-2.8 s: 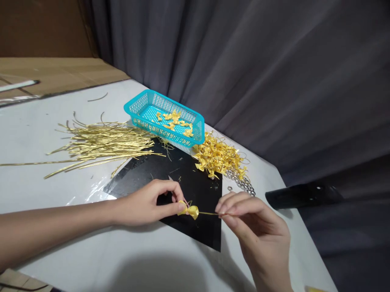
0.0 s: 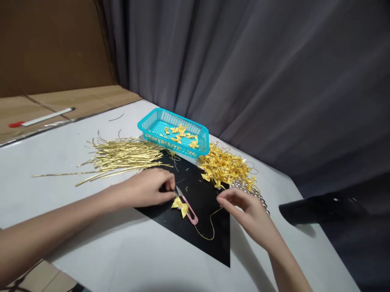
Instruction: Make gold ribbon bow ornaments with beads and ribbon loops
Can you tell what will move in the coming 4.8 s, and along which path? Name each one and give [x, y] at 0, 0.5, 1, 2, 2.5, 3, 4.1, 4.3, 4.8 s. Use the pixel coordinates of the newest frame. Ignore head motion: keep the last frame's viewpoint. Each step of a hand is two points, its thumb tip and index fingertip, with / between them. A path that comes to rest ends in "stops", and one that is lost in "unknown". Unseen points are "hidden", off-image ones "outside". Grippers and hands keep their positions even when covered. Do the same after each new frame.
needle with gold thread: [217, 210] [214, 211] [219, 210] [205, 240] stops
thin gold ribbon strip: hidden hidden [136, 157] [193, 199] [216, 220] [185, 216] [195, 215] stops
right hand: [222, 200]/[222, 202] [215, 200]/[214, 204] [218, 197]/[216, 203] [210, 216]/[206, 193] [232, 216]/[223, 209] [189, 265]/[170, 258] [198, 205]/[200, 205] stops

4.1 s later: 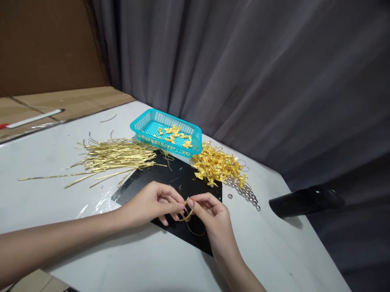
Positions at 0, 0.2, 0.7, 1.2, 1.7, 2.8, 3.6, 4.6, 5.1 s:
gold ribbon bow: hidden hidden hidden hidden hidden hidden [172, 205] [172, 211] [178, 211]
thin gold ribbon strip: [187, 211] [187, 211] [187, 211] [186, 214] [182, 219] [179, 219] [173, 223] [186, 213] [205, 190]
left hand: [188, 206]/[185, 210] [189, 206]/[184, 210] [188, 206]/[185, 210] [188, 208]/[184, 212] [184, 210]/[181, 215] [177, 211]/[177, 218] [172, 206]/[173, 205] [175, 215]/[175, 211] [180, 209]/[176, 210]
right hand: [189, 201]/[191, 201] [188, 202]/[192, 202] [188, 202]/[191, 202] [189, 202]/[194, 203] [189, 206]/[190, 208] [185, 212]/[185, 215] [180, 211]/[180, 215] [182, 208]/[188, 209] [206, 188]/[210, 189]

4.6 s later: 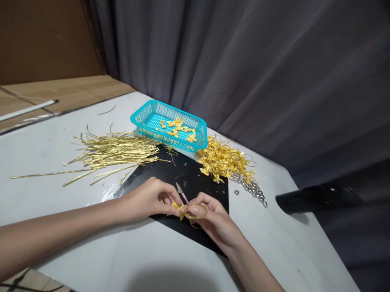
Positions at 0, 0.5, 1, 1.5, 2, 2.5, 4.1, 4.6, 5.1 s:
gold ribbon bow: [179, 210] [185, 210] [185, 206] [185, 204] [185, 203] [185, 203] [179, 210] [181, 197] [182, 198]
needle with gold thread: [207, 237] [207, 237] hidden hidden hidden hidden [238, 187] [278, 228] [196, 209]
thin gold ribbon strip: [195, 214] [214, 189] [187, 218] [188, 220] [188, 217] [186, 219] [177, 223] [178, 212] [178, 213]
left hand: [182, 215]/[182, 210] [188, 210]/[183, 209] [189, 203]/[184, 206] [187, 207]/[183, 204] [188, 205]/[182, 203] [187, 206]/[181, 205] [176, 216]/[169, 205] [175, 199]/[166, 201] [178, 200]/[165, 204]
right hand: [191, 209]/[196, 209] [216, 187]/[219, 188] [190, 205]/[192, 208] [190, 205]/[194, 207] [190, 205]/[195, 207] [189, 205]/[192, 207] [250, 183]/[246, 179] [290, 217]/[305, 218] [199, 208]/[200, 206]

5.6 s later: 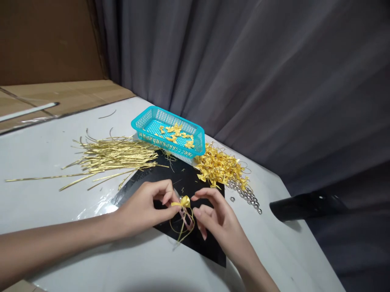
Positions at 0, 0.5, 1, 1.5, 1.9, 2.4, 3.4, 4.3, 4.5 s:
gold ribbon bow: [183, 203] [180, 187] [173, 171] [174, 167] [184, 187] [185, 194] stops
needle with gold thread: [184, 227] [180, 217] [245, 193] [242, 209] [195, 204] [195, 201] [194, 200] [194, 204] [193, 206]
thin gold ribbon strip: [179, 221] [172, 197] [165, 171] [166, 170] [171, 191] [174, 197] [174, 197] [176, 195] [176, 194]
left hand: [180, 205]/[162, 203] [178, 187]/[156, 186] [170, 173]/[148, 176] [172, 169]/[155, 171] [180, 184]/[171, 184] [182, 191]/[172, 192] [183, 194]/[180, 195] [184, 198]/[187, 195] [184, 199]/[188, 195]
right hand: [194, 208]/[195, 197] [171, 244]/[170, 243] [255, 202]/[252, 201] [250, 211]/[249, 211] [210, 209]/[220, 216] [204, 209]/[199, 205] [204, 210]/[195, 204] [201, 207]/[195, 208] [199, 207]/[194, 207]

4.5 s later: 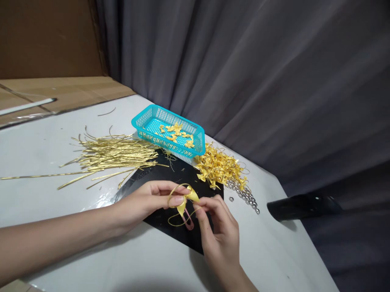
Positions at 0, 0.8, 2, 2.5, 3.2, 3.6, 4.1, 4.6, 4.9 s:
gold ribbon bow: [188, 197] [187, 200] [185, 204] stops
needle with gold thread: [194, 206] [189, 211] [187, 211] [186, 210] [184, 211] [183, 212] [183, 215] [184, 213] [185, 211]
right hand: [200, 207]/[195, 207] [193, 205]/[188, 209] [194, 205]/[188, 210] [189, 205]/[186, 211] [188, 206]/[184, 211] [188, 208]/[182, 211] [187, 210]/[181, 211] [187, 208]/[183, 211] [190, 206]/[185, 209]

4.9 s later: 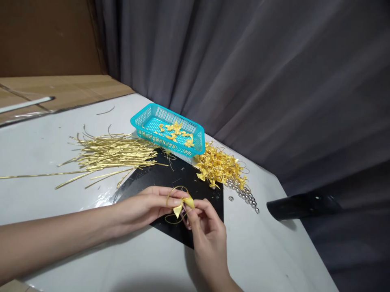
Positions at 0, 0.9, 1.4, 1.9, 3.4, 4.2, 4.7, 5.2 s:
gold ribbon bow: [183, 204] [183, 203] [184, 202] [183, 203] [177, 213] [175, 218] stops
needle with gold thread: [184, 211] [184, 210] [184, 209] [184, 209] [181, 209] [230, 199] [320, 213] [314, 219]
thin gold ribbon strip: [177, 195] [177, 194] [177, 193] [177, 193] [175, 222] [168, 222] [168, 223] [169, 226]
left hand: [183, 204]/[188, 198] [183, 202]/[189, 197] [182, 202]/[188, 197] [183, 201]/[188, 197] [180, 211]/[172, 206] [178, 217]/[167, 207] [176, 217]/[166, 208] [175, 221]/[166, 212]
right hand: [189, 206]/[185, 209] [187, 204]/[183, 208] [188, 204]/[182, 207] [188, 205]/[182, 208] [182, 211]/[179, 209] [242, 196]/[240, 196] [343, 209]/[336, 210] [330, 204]/[320, 211]

